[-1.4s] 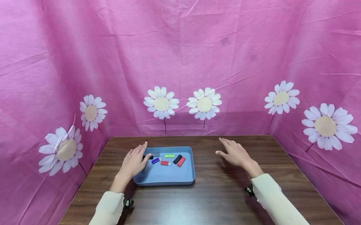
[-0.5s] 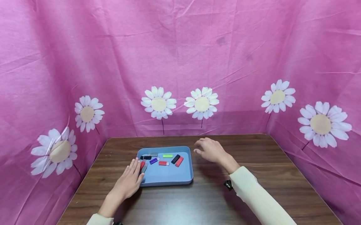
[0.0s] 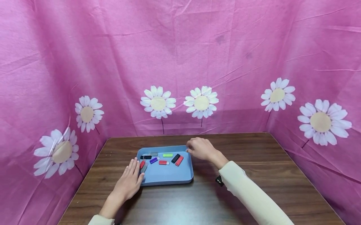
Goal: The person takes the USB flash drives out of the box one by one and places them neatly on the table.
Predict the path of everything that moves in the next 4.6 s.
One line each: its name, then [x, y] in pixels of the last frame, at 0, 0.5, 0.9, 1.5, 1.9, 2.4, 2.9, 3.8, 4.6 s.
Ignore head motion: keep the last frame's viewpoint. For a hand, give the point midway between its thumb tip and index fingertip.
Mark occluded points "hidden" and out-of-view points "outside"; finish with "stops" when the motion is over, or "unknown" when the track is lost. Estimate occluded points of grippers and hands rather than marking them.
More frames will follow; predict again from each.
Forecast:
red USB flash drive: [179, 161] [179, 161] [179, 161] [179, 161] hidden hidden hidden [184, 152] [195, 146]
right hand: [190, 151] [184, 150] [184, 149] [184, 155] [182, 158] [183, 160] [183, 159] [187, 154] [198, 148]

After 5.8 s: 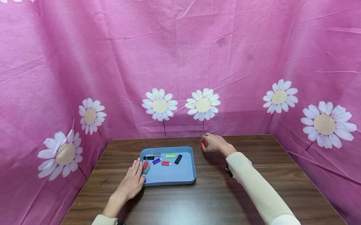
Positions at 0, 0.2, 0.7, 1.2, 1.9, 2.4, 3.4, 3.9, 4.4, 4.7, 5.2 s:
right hand: [207, 146] [208, 147] [208, 151] [207, 153] [207, 152] [207, 150] [189, 150] [179, 156] [175, 158] [177, 159] [179, 159]

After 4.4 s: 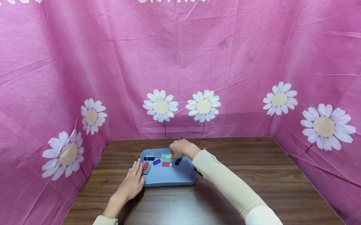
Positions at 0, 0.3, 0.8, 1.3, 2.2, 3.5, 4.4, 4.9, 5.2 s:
black USB flash drive: [178, 161] [178, 161] [178, 161] [177, 160] [175, 158] [178, 153] [184, 150] [190, 148] [195, 147]
right hand: [176, 159] [178, 160] [179, 160] [180, 162] [178, 158] [179, 157] [186, 153] [192, 150] [197, 149]

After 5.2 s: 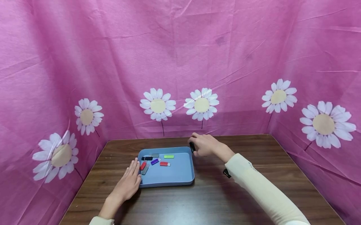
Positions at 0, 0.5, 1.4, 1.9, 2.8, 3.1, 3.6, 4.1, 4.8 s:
black USB flash drive: [192, 147] [200, 145] [210, 146] [212, 148] [211, 150] stops
right hand: [195, 149] [203, 147] [214, 148] [216, 149] [214, 152] [215, 152] [215, 152] [214, 151] [204, 150]

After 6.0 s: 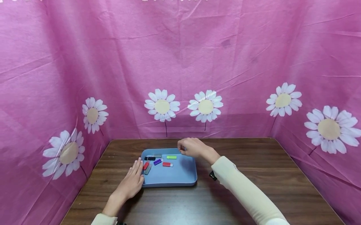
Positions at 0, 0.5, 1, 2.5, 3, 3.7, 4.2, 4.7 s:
right hand: [184, 153] [178, 154] [175, 156] [173, 162] stops

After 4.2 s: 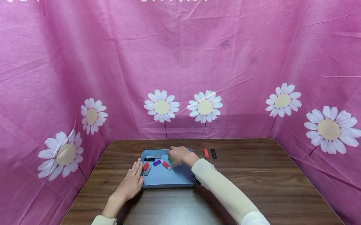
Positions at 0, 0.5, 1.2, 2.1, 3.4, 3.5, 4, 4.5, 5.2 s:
lime green USB flash drive: [171, 160] [172, 160] [178, 157] [189, 153] [207, 153] [209, 153] [216, 153] [220, 152] [222, 152]
right hand: [173, 163] [174, 163] [180, 160] [191, 156] [210, 156] [212, 156] [219, 155] [223, 155] [225, 153]

